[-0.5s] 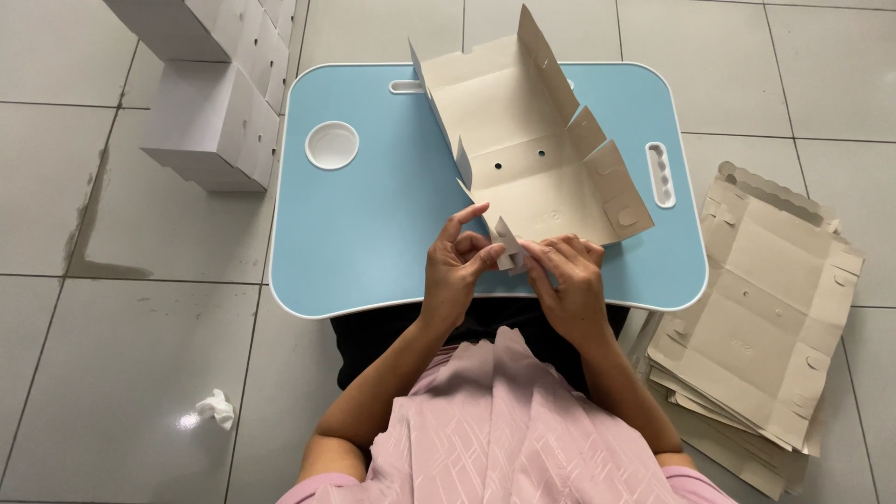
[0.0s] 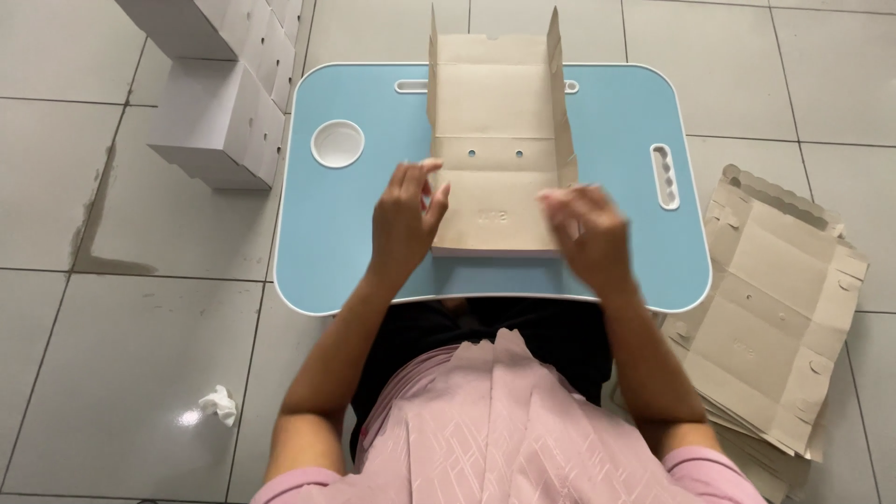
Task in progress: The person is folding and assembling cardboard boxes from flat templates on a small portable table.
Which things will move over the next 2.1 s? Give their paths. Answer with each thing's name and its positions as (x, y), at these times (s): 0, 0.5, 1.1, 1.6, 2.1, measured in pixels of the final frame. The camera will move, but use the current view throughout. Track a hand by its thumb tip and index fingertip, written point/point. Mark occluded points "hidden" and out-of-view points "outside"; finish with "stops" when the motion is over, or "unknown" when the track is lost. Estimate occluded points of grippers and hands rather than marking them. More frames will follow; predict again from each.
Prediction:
left hand: (444, 185)/(439, 165) (592, 119)/(565, 130) (540, 130)/(543, 127) (536, 153)/(547, 143) (538, 162)/(558, 148)
right hand: (548, 204)/(546, 203) (566, 163)/(576, 191) (570, 134)/(573, 148) (568, 130)/(566, 153) (563, 128)/(569, 131)

